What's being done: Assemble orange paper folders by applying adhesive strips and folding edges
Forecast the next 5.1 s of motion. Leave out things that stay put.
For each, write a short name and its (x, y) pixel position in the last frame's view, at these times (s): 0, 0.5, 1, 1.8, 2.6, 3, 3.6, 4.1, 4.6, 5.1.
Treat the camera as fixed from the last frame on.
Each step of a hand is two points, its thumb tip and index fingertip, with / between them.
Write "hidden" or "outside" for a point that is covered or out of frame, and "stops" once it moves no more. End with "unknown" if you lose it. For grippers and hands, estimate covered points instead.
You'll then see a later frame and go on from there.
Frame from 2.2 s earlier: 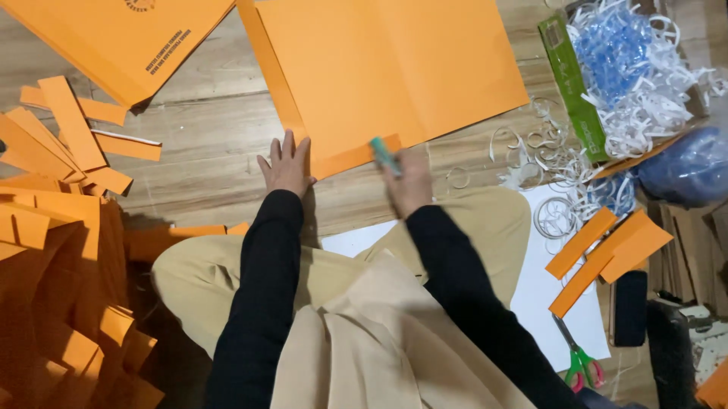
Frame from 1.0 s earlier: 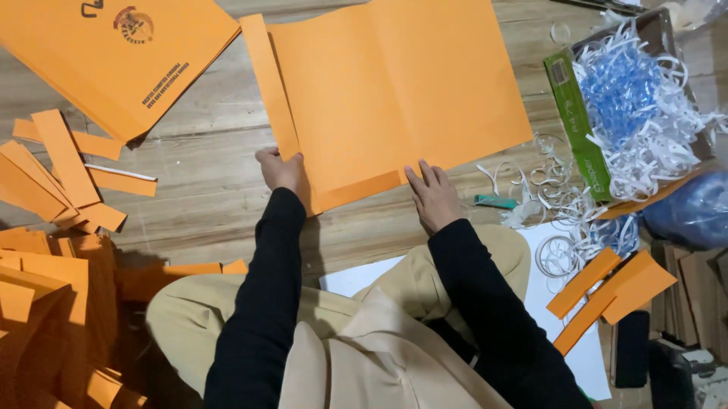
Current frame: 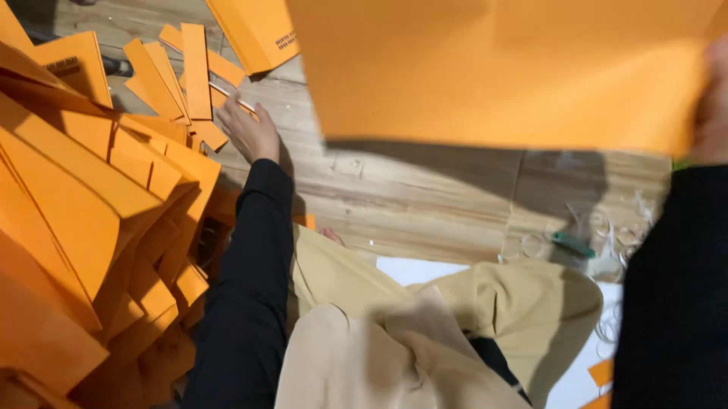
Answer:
open orange paper folder: (495, 70) (495, 94) (487, 96) stops
orange adhesive paper strip: (227, 100) (237, 79) (433, 199) (399, 227) (391, 221) (393, 224) (396, 221) (296, 108) (305, 115) (305, 115)
orange adhesive paper strip: (196, 70) (196, 70) (196, 70) (196, 70) (196, 70) (196, 70) (196, 70) (196, 70) (210, 60) (281, 49)
white adhesive backing strip: hidden hidden hidden hidden hidden hidden (371, 249) (542, 216) hidden hidden
left hand: (254, 104)/(237, 94) (263, 112)/(261, 117) (385, 219)/(375, 187) (359, 236)/(362, 215) (360, 235)/(351, 209) (360, 234)/(351, 209) (360, 233)/(351, 207) (261, 146)/(251, 136) (237, 106)/(201, 91) (292, 98)/(282, 101)
right hand: (677, 62)/(697, 37) (603, 146)/(613, 141) (391, 230)/(388, 204) (376, 256)/(377, 254) (369, 248)/(371, 244) (369, 251)/(370, 249) (382, 238)/(384, 235) (549, 219)/(552, 223) (648, 257)/(653, 262) (606, 211)/(616, 206)

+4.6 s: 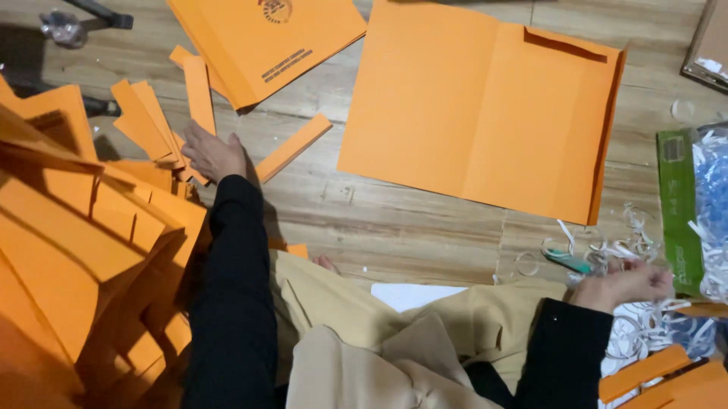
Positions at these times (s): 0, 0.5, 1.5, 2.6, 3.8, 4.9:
orange adhesive paper strip: (199, 97) (267, 87) (401, 263) (390, 256) (368, 148) (292, 145)
left hand: (228, 138)/(192, 126) (282, 131)/(272, 134) (379, 262)/(381, 257) (384, 256)/(386, 252) (320, 174)/(321, 166) (218, 144)/(213, 143)
right hand: (644, 268)/(649, 273) (597, 228)/(606, 223) (386, 294)/(387, 285) (395, 282)/(393, 276) (501, 214)/(511, 201) (592, 253)/(594, 251)

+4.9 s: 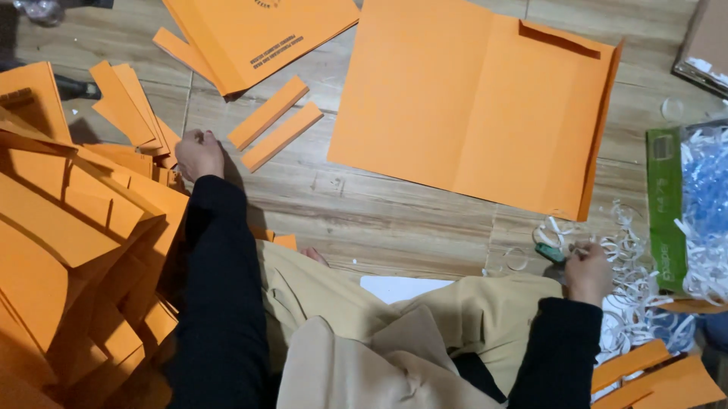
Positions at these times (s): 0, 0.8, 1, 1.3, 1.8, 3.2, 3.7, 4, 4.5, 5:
orange adhesive paper strip: hidden (120, 94) (123, 88) (92, 102) (126, 70) (420, 244) (404, 266) (391, 259) stops
bunch of orange paper strips: (127, 105) (106, 91) (127, 92) (96, 111) (130, 123) stops
left hand: (204, 133)/(199, 133) (160, 131)/(121, 127) (140, 132)/(129, 125) (166, 108)/(140, 87) (162, 84)/(161, 89) (379, 269)/(378, 257) (381, 260)/(380, 254) (386, 262)/(385, 258) stops
right hand: (577, 250)/(579, 249) (593, 259)/(595, 249) (587, 253)/(589, 247) (585, 251)/(586, 246) (584, 248)/(582, 247) (465, 241)/(462, 240) (428, 258)/(428, 252) (393, 265)/(392, 261) (391, 267)/(392, 262) (392, 270)/(394, 266)

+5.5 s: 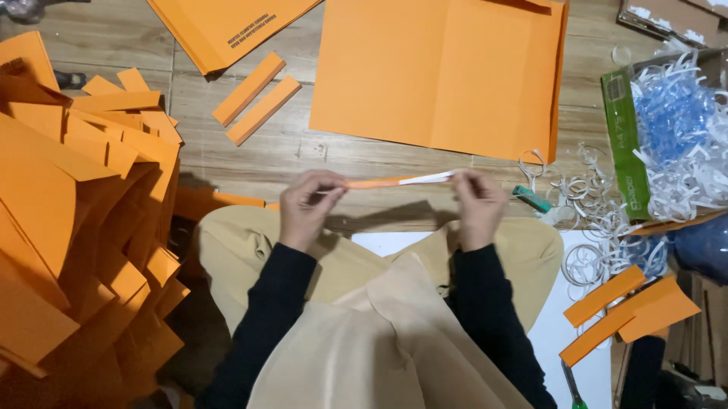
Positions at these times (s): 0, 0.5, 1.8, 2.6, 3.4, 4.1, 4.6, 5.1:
orange adhesive paper strip: (387, 182) (267, 138) (288, 177) (277, 147) stops
orange adhesive paper strip: hidden hidden hidden hidden hidden (379, 237) (438, 195) (403, 199)
white adhesive backing strip: (428, 178) (567, 180) hidden hidden hidden hidden hidden hidden
left hand: (341, 187)/(340, 181) (233, 158)/(230, 159) (241, 183)/(234, 181) (279, 194)/(274, 192) (290, 211)/(282, 210) (404, 187)/(399, 188) (396, 228)/(393, 194) (373, 207)/(372, 199)
right hand: (461, 175)/(458, 177) (586, 191)/(581, 193) (575, 218)/(583, 215) (554, 202)/(553, 198) (554, 204)/(550, 200) (372, 220)/(377, 219) (454, 188)/(439, 178) (409, 209)/(401, 221)

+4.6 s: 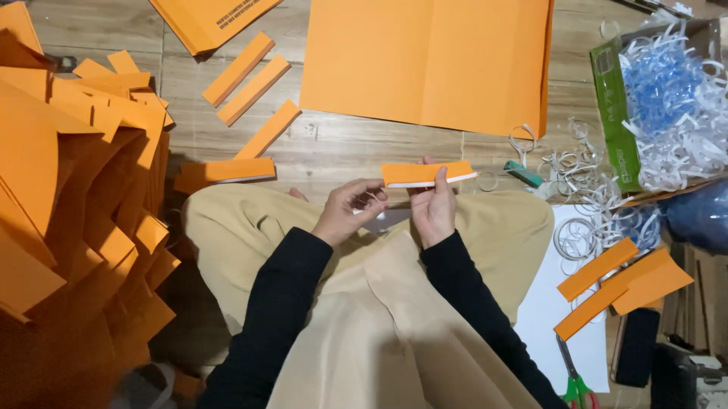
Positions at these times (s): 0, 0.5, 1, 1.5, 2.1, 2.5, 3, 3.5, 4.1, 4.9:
open orange paper folder: (427, 62) (427, 62) (427, 62) (427, 62) (427, 62) (427, 62) (427, 62) (427, 62) (450, 38) (444, 30)
orange adhesive paper strip: (428, 174) (390, 174) (360, 187) (359, 180) (360, 179) (367, 178) (353, 161) (449, 145) (518, 121) (523, 101)
left hand: (384, 204)/(380, 170) (361, 183)/(359, 174) (359, 193)/(360, 189) (361, 190)/(362, 187) (358, 190)/(361, 186) (358, 192)/(361, 188) (304, 172)/(301, 168) (389, 181)/(385, 166) (414, 164)/(399, 130) (434, 122)/(414, 72)
right hand: (443, 167)/(428, 157) (397, 185)/(390, 199) (365, 191)/(363, 189) (363, 189)/(363, 186) (365, 188)/(364, 185) (365, 188)/(364, 185) (688, 227)/(716, 224) (436, 154)/(429, 149) (518, 125)/(510, 125) (530, 118)/(531, 112)

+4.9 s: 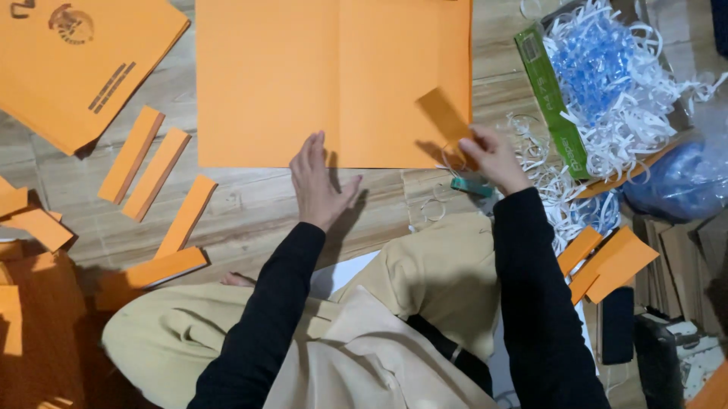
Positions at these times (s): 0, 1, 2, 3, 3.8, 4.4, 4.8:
open orange paper folder: (336, 82) (347, 64) stops
orange adhesive paper strip: (448, 125) (393, 143) (413, 140) (417, 143) stops
left hand: (357, 176)/(319, 130) (380, 152)/(369, 143) (402, 148)/(393, 140) (401, 154)/(390, 144) stops
right hand: (460, 142)/(459, 135) (559, 190)/(591, 165) (463, 132)/(467, 124) (444, 144)/(455, 130) (439, 146)/(453, 129) stops

